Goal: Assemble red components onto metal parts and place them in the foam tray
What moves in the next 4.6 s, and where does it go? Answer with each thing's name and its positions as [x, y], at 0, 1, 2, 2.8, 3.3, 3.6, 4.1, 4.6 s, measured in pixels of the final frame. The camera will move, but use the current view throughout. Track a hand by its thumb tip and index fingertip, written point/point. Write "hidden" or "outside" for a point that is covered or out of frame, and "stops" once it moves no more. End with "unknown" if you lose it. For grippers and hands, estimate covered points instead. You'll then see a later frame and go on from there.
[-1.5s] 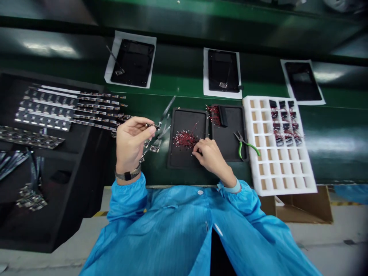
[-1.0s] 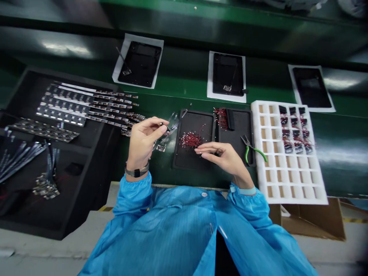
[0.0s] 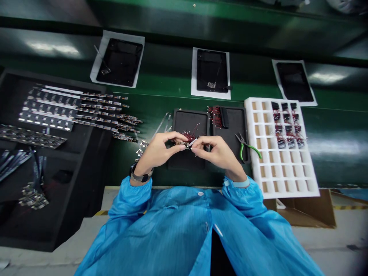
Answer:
small circuit board with ribbon cable: [187, 145] [189, 153] [274, 83] [266, 88] stops
small circuit board with ribbon cable: hidden hidden hidden hidden [141, 152] [146, 146] [171, 145] [183, 147]
tiny red-wired component: [191, 147] [191, 156] hidden hidden hidden hidden hidden hidden
left hand: [186, 145]/[189, 142] [188, 154]/[190, 154] [283, 78]/[295, 77] [243, 84]/[238, 86] [145, 154]/[143, 148] [153, 151]/[155, 146] [170, 146]/[168, 147] [183, 146]/[180, 145]
right hand: [191, 150]/[192, 151] [190, 156]/[191, 158] [221, 129]/[221, 126] [234, 125]/[230, 132] [205, 138]/[202, 140] [191, 144]/[189, 145] [185, 145]/[185, 148] [186, 151]/[187, 154]

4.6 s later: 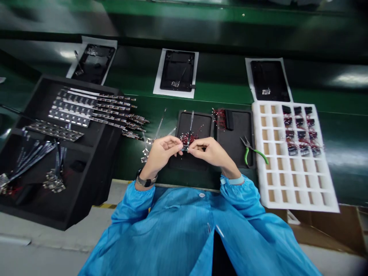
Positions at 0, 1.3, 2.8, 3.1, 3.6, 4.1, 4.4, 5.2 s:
small circuit board with ribbon cable: [185, 147] [187, 149] [183, 148] [158, 141] [154, 142] [152, 143] [152, 143] [158, 139]
tiny red-wired component: hidden hidden hidden hidden hidden hidden [181, 142] [205, 138]
left hand: [185, 146]/[182, 145] [187, 147]/[184, 148] [183, 146]/[180, 145] [159, 141]/[156, 136] [153, 141]/[151, 136] [151, 141]/[152, 135] [151, 142]/[146, 134] [164, 142]/[158, 132]
right hand: [188, 151]/[189, 154] [188, 151]/[189, 155] [190, 149]/[188, 148] [184, 154]/[179, 153] [179, 149]/[180, 152] [177, 155]/[179, 158] [183, 142]/[183, 143] [210, 136]/[208, 135]

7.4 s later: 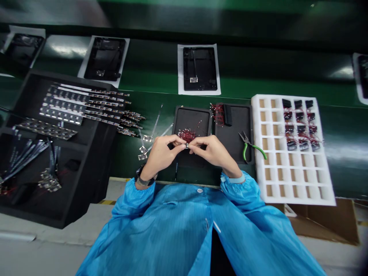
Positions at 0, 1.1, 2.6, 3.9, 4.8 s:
small circuit board with ribbon cable: [187, 146] [187, 148] [198, 120] [353, 50] hidden
left hand: [185, 145]/[187, 144] [186, 148]/[187, 147] [199, 124]/[207, 120] [352, 55]/[357, 57] [78, 126]/[57, 109]
right hand: [189, 147]/[189, 151] [188, 149]/[188, 153] [223, 126]/[218, 130] [224, 128]/[218, 128] unknown

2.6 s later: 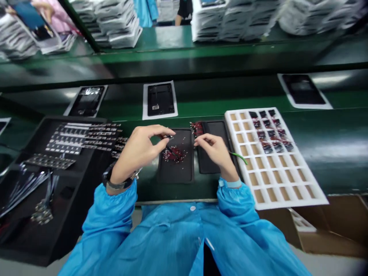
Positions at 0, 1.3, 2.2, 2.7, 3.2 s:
small circuit board with ribbon cable: [168, 136] [273, 76] hidden hidden hidden
left hand: [169, 139]/[175, 136] [274, 79]/[278, 80] [74, 155]/[58, 143] [75, 146]/[72, 139] unknown

